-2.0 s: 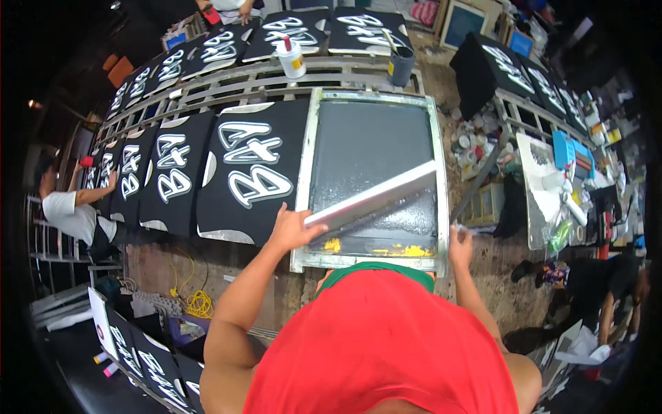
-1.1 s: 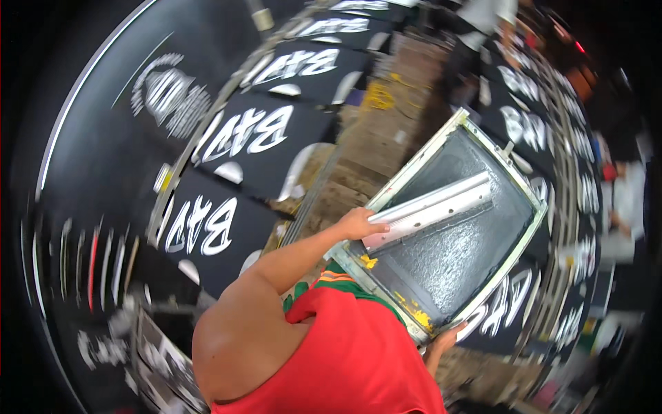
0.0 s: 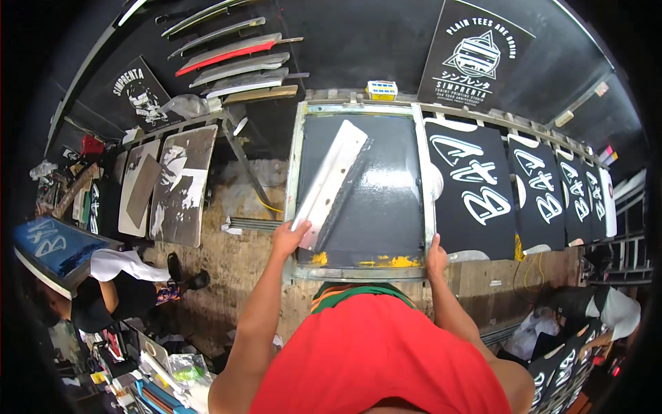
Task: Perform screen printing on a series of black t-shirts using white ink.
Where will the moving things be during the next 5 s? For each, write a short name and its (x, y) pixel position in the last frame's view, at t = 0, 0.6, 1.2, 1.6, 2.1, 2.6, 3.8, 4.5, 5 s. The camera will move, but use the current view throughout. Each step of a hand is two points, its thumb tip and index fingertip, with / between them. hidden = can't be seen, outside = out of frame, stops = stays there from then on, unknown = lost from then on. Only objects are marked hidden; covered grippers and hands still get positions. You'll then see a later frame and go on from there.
aluminum squeegee: (331, 184) (338, 182) (359, 124) (358, 260) (362, 127) (362, 263) (364, 129) (362, 189) (362, 118)
left hand: (309, 222)/(301, 225) (309, 214)/(302, 215) (311, 128)/(319, 120) (302, 253)/(310, 240) (312, 129)/(318, 124) (302, 257)/(312, 246) (310, 131)/(318, 123) (300, 190)/(308, 177) (314, 119)/(320, 107)
right hand: (436, 233)/(427, 250) (427, 223)/(440, 210) (407, 127)/(402, 121) (416, 259)/(408, 243) (411, 133)/(407, 127) (419, 259)/(412, 244) (412, 135)/(407, 126) (422, 195)/(416, 185) (408, 128)/(409, 117)

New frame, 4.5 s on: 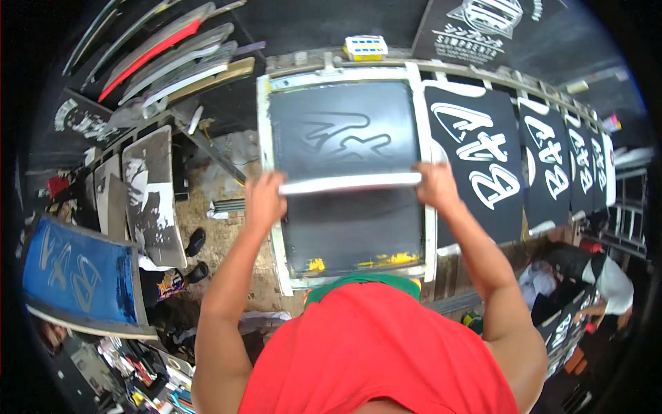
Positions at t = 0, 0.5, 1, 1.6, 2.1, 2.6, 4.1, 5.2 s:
metal-framed printing screen with gray ink: (349, 173) (349, 173) (349, 173) (349, 173) (349, 173) (359, 179) (475, 172) (478, 165)
aluminum squeegee: (350, 183) (338, 88) (338, 84) (341, 143) (362, 248) (332, 184) (470, 171) (477, 185)
left hand: (276, 196)/(283, 179) (276, 99)/(282, 82) (278, 96)/(281, 80) (273, 154)/(280, 144) (298, 269)/(296, 258) (304, 235)/(292, 229) (451, 208)/(430, 207) (424, 176)/(430, 163)
right hand: (422, 181)/(414, 169) (399, 94)/(399, 79) (398, 89)/(397, 77) (409, 142)/(402, 132) (429, 246)/(443, 233) (449, 230)/(437, 241) (524, 208)/(516, 217) (514, 171)/(508, 159)

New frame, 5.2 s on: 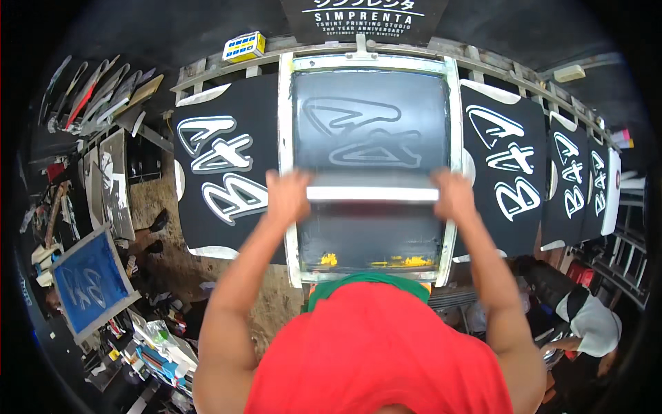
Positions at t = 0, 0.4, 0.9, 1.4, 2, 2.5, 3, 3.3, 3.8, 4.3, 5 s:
aluminum squeegee: (371, 191) (373, 127) (373, 148) (372, 116) (371, 254) (370, 113) (372, 219) (372, 81) (369, 71) (375, 79) (384, 250)
left hand: (297, 177)/(309, 162) (296, 132)/(305, 122) (298, 150)/(309, 139) (293, 122)/(304, 108) (301, 247)/(313, 227) (294, 121)/(304, 107) (297, 220)/(306, 203) (297, 89)/(302, 77) (301, 78)/(307, 54) (301, 87)/(308, 78) (312, 261)/(314, 247)
right hand: (442, 178)/(435, 161) (447, 138)/(441, 124) (448, 154)/(437, 140) (445, 125)/(437, 111) (437, 248)/(429, 234) (443, 123)/(434, 110) (446, 220)/(438, 205) (437, 95)/(437, 84) (436, 88)/(436, 67) (441, 94)/(440, 84) (447, 254)/(465, 240)

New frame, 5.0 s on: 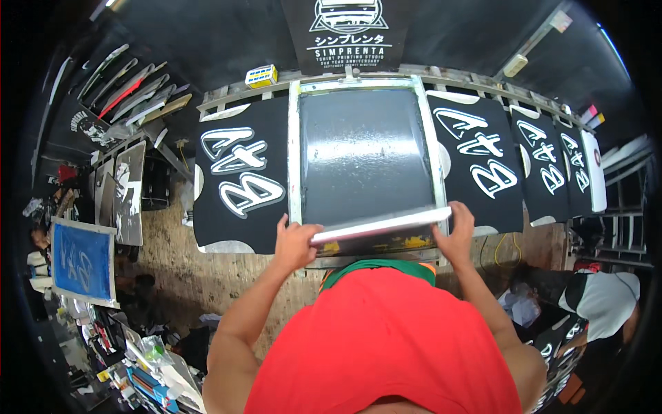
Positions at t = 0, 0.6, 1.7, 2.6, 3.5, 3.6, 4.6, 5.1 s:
metal-framed printing screen with gray ink: (366, 168) (389, 169) (479, 169) (488, 158) stops
aluminum squeegee: (381, 225) (360, 165) (474, 157) (475, 126) (478, 138) (472, 114) (492, 226) (470, 120)
left hand: (317, 242)/(319, 227) (340, 212)/(331, 209) (462, 193)/(442, 194) (439, 124)/(443, 115) (435, 137)/(438, 129) (433, 113)/(435, 107) (445, 226)/(452, 216) (428, 118)/(431, 111)
right hand: (438, 226)/(450, 208) (468, 217)/(457, 236) (531, 205)/(525, 212) (508, 132)/(501, 124) (513, 145)/(509, 139) (508, 124)/(505, 120) (523, 220)/(518, 211) (504, 126)/(498, 119)

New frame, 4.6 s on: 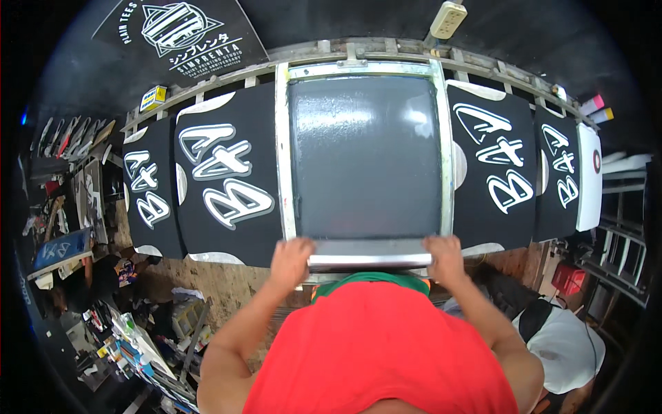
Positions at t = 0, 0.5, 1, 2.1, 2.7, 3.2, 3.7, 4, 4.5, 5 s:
aluminum squeegee: (369, 257) (358, 109) (357, 167) (358, 98) (355, 76) (358, 77) (349, 80) (350, 81) (353, 78) (363, 162)
left hand: (302, 252)/(310, 241) (288, 119)/(297, 106) (287, 172)/(296, 158) (286, 107)/(289, 94) (291, 86)/(296, 70) (292, 88)/(298, 76) (304, 132)/(311, 114) (307, 127)/(311, 119) (288, 80)/(294, 58) (291, 169)/(298, 157)
right hand: (432, 248)/(425, 236) (424, 110)/(416, 100) (427, 167)/(419, 150) (422, 103)/(421, 93) (417, 89)/(417, 72) (421, 85)/(421, 78) (419, 84)/(419, 78) (421, 84)/(419, 78) (420, 83)/(417, 77) (433, 161)/(425, 152)

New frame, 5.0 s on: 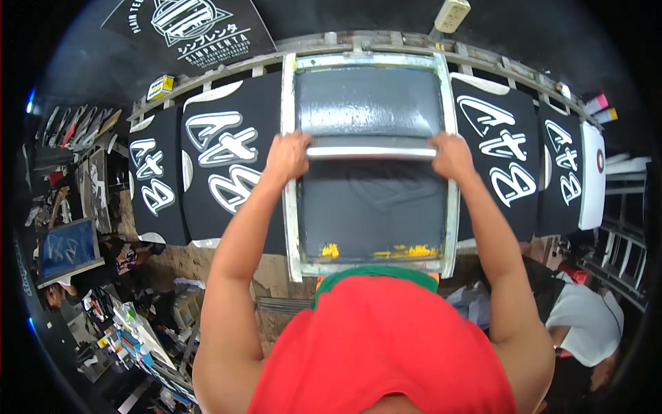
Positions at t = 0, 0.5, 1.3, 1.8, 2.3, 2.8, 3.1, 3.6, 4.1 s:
metal-framed printing screen with gray ink: (370, 162) (370, 162) (467, 203) (503, 199) (489, 168) (497, 171) (500, 169) (493, 166) (493, 166)
aluminum squeegee: (371, 150) (382, 215) (442, 208) (481, 210) (482, 182) (488, 179) (494, 174) (484, 167) (499, 111)
left hand: (300, 154)/(307, 143) (319, 246)/(310, 233) (400, 242)/(391, 231) (446, 240)/(433, 230) (464, 225)/(448, 220) (470, 222)/(453, 218) (475, 218)/(457, 214) (465, 208)/(448, 205) (453, 101)/(459, 93)
right hand: (439, 152)/(432, 143) (459, 227)/(476, 214) (515, 295)/(505, 291) (545, 279)/(533, 280) (541, 217)/(528, 227) (549, 219)/(533, 230) (549, 216)/(536, 224) (537, 215)/(539, 212) (534, 123)/(527, 112)

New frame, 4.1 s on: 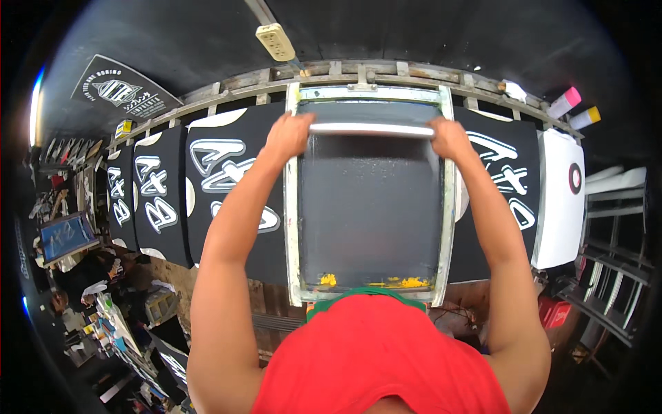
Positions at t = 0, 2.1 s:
aluminum squeegee: (371, 129) (368, 208)
left hand: (301, 130)/(310, 119) (298, 210)/(308, 197)
right hand: (437, 135)/(428, 122) (438, 215)/(431, 201)

